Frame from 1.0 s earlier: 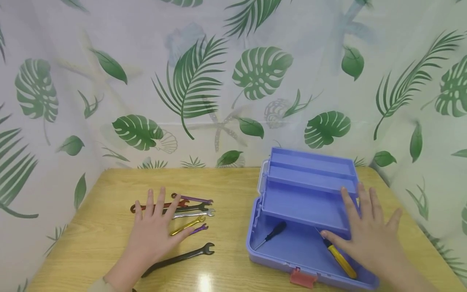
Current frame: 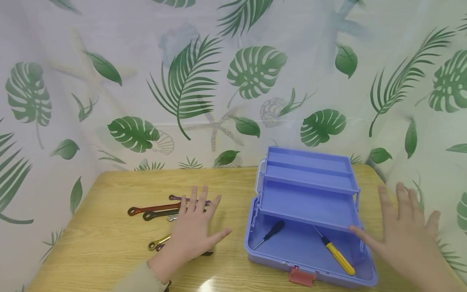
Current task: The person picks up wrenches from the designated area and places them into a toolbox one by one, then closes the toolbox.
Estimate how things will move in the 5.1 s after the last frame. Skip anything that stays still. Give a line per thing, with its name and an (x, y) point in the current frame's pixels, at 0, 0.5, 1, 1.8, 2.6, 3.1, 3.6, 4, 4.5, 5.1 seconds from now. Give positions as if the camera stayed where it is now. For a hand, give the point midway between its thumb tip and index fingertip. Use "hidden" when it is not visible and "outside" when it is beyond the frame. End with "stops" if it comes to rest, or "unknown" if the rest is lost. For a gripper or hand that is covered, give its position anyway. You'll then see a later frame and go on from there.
blue plastic toolbox: (309, 215) (309, 215) (309, 215) (309, 215) (300, 213) (294, 212) (289, 210) (285, 210) stops
left hand: (234, 206) (255, 209) (266, 211) (267, 212) (263, 216) (259, 219) unknown
right hand: (361, 199) (364, 208) (356, 219) (345, 223) (339, 217) (332, 211) (327, 209) (323, 208) (322, 209) (324, 213)

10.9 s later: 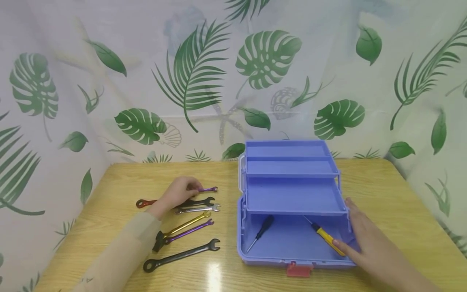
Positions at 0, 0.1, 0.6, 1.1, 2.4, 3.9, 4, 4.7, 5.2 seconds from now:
small purple wrench: (200, 191) (199, 190) (201, 185) (203, 176) (254, 186) (286, 205) stops
left hand: (210, 187) (210, 187) (211, 182) (213, 175) (258, 184) (289, 199) stops

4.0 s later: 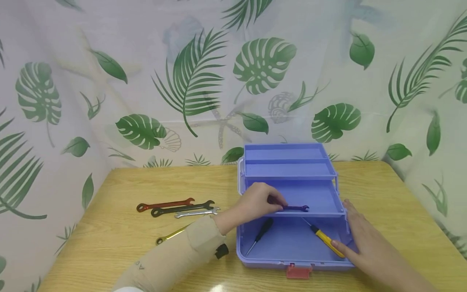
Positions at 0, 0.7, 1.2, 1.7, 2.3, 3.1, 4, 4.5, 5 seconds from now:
left hand: (287, 202) (285, 202) (285, 202) (282, 197) (268, 190) (237, 177) (201, 179) (191, 185) (186, 193)

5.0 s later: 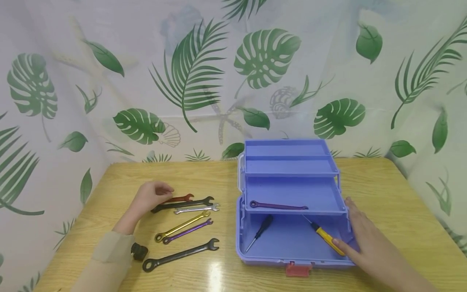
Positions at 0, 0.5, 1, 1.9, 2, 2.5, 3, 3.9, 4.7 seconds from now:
red wrench: (171, 200) (171, 200) (169, 199) (168, 199) (168, 199) (168, 196) (170, 195) (189, 188) (215, 189)
left hand: (186, 190) (184, 193) (184, 195) (184, 195) (184, 194) (184, 194) (184, 190) (203, 183) (225, 183)

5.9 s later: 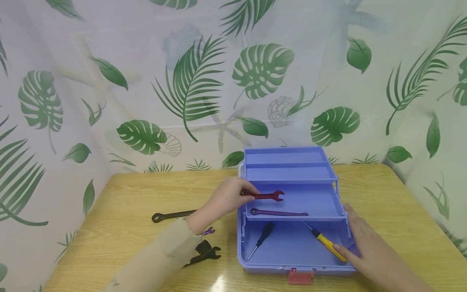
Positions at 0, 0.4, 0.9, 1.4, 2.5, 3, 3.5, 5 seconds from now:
red wrench: (256, 196) (272, 197) (284, 199) (289, 204) (286, 204) stops
left hand: (262, 192) (277, 192) (288, 194) (293, 198) (289, 198) (277, 195) (266, 193) (204, 197)

